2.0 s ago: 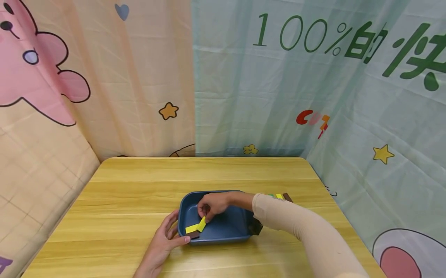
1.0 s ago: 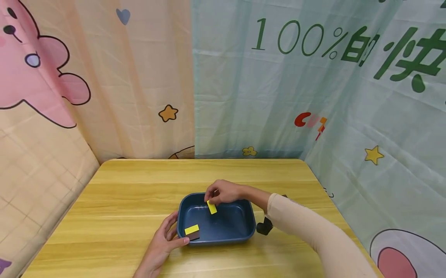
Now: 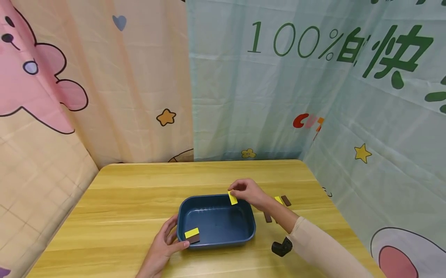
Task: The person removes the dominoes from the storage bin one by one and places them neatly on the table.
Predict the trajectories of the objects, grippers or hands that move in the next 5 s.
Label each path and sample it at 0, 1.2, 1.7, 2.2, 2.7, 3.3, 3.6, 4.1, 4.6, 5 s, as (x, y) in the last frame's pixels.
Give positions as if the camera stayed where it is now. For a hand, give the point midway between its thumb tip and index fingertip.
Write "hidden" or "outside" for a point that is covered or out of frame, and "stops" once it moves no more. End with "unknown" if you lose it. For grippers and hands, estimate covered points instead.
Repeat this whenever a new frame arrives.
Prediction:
yellow domino: (233, 198) (259, 199) (277, 204) (291, 212) (294, 217) stops
right hand: (228, 193) (256, 196) (275, 199) (287, 207) (290, 213) (290, 213) (290, 211) (284, 201) (274, 199) (266, 198)

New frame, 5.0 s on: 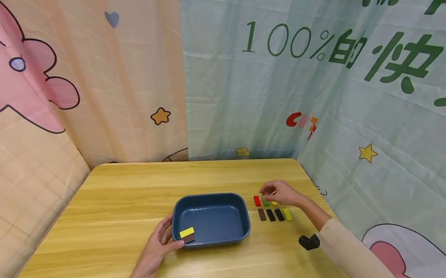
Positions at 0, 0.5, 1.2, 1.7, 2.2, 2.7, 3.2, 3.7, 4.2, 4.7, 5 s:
yellow domino: (187, 232) (187, 232) (187, 232) (187, 232) (187, 232) (185, 233) (186, 229) (189, 219) (199, 208) (207, 205) (212, 202)
right hand: (261, 197) (247, 199) (226, 202) (207, 205) (187, 217) (184, 239) (184, 234) (186, 222) (197, 211) (205, 207) (210, 204)

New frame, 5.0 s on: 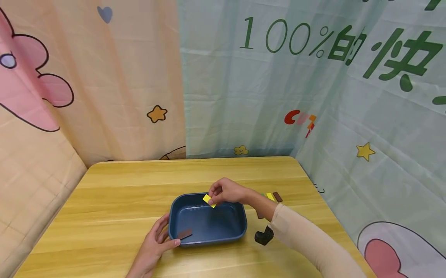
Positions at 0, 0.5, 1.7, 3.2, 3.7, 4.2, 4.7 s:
yellow domino: (209, 201) (230, 192) (263, 226) (263, 228) (263, 228) hidden hidden
right hand: (207, 202) (228, 194) (262, 227) (256, 214) (222, 213) (199, 231) (199, 240)

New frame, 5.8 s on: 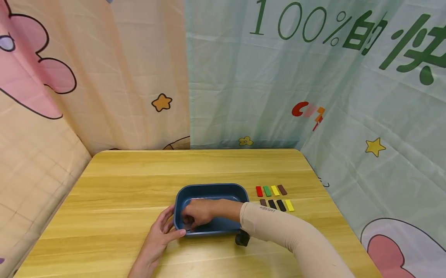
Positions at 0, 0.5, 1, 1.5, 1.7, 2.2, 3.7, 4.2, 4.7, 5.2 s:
brown domino: (189, 223) (190, 221) (193, 212) (194, 210) (194, 210) (199, 208) (256, 201) (272, 213) (279, 223) (278, 224)
right hand: (185, 230) (187, 228) (191, 219) (192, 217) (193, 216) (199, 211) (254, 201) (270, 213) (279, 223) (278, 223)

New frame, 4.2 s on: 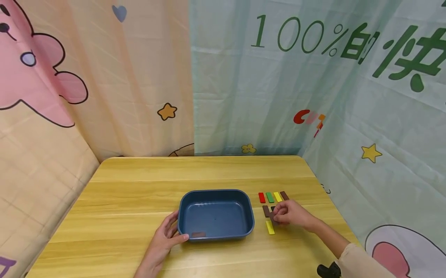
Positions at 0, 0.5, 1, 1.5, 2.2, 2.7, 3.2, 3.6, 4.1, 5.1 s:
brown domino: (274, 219) (282, 229) stops
right hand: (273, 219) (282, 229) (281, 229) (279, 226) (266, 210) (252, 203) (230, 199) (217, 205) (208, 218) (194, 227)

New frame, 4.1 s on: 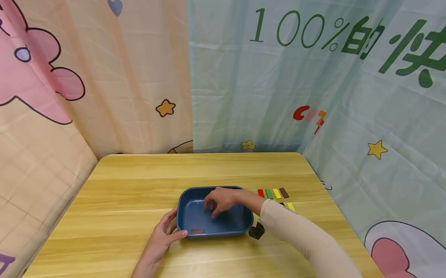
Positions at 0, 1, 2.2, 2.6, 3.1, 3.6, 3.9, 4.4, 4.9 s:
brown domino: (197, 231) (197, 224) (200, 224) (205, 216) (218, 210) (236, 207) (243, 204) (266, 207) (285, 217)
right hand: (206, 215) (193, 224) (200, 226) (206, 219) (218, 213) (236, 209) (244, 206) (265, 207) (282, 219)

